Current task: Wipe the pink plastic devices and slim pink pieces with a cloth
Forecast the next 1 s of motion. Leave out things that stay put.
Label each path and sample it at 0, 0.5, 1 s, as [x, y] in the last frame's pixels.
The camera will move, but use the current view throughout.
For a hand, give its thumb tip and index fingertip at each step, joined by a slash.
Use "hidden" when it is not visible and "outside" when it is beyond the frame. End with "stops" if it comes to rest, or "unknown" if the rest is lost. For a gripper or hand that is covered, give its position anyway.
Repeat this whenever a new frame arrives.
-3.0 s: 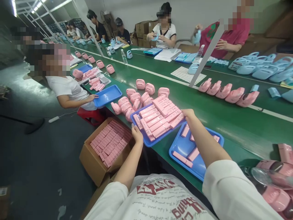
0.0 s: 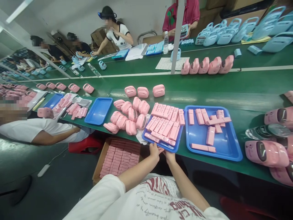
blue tray full of slim pink pieces: [164, 126] [165, 127] [173, 124]
white wiping cloth: hidden [215, 171] [214, 152]
left hand: [155, 142]/[155, 144] [161, 144]/[159, 145] [170, 143]/[165, 138]
right hand: [162, 145]/[162, 144] [219, 174]/[221, 176] [220, 153]/[211, 147]

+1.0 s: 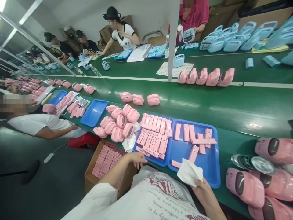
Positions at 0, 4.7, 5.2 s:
white wiping cloth: [190, 173] [193, 182] [217, 137]
pink plastic device with handle: [153, 100] hidden [206, 171]
right hand: [193, 177]/[190, 166] [199, 192]/[193, 179] [227, 137]/[214, 133]

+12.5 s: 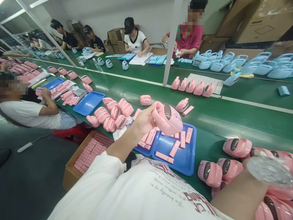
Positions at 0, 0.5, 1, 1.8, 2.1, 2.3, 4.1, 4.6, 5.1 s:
white wiping cloth: hidden [286, 141] [259, 133] [173, 149] [178, 149] [217, 127] [178, 146] [160, 148] [196, 129]
pink plastic device with handle: [167, 119] [167, 126] [171, 124] [184, 123] [187, 126] [190, 129] hidden hidden [183, 149]
left hand: [157, 103]/[159, 107] [149, 122]/[145, 125] [169, 111]/[170, 116] [182, 112]/[186, 115] unknown

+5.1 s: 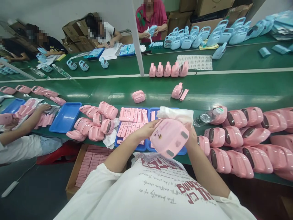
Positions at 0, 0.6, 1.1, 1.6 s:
white wiping cloth: [176, 114] [170, 105] [159, 87] [141, 90]
pink plastic device with handle: [169, 137] [164, 117] [154, 93] [139, 93]
pink plastic device with handle: [139, 97] [139, 97] [140, 96] [119, 112]
left hand: [165, 128]/[168, 125] [155, 113]/[155, 108] [137, 97]/[137, 95] [113, 112]/[112, 110]
right hand: [184, 123]/[172, 121] [168, 114]/[170, 113] [153, 93]/[156, 94] [138, 92]/[141, 92]

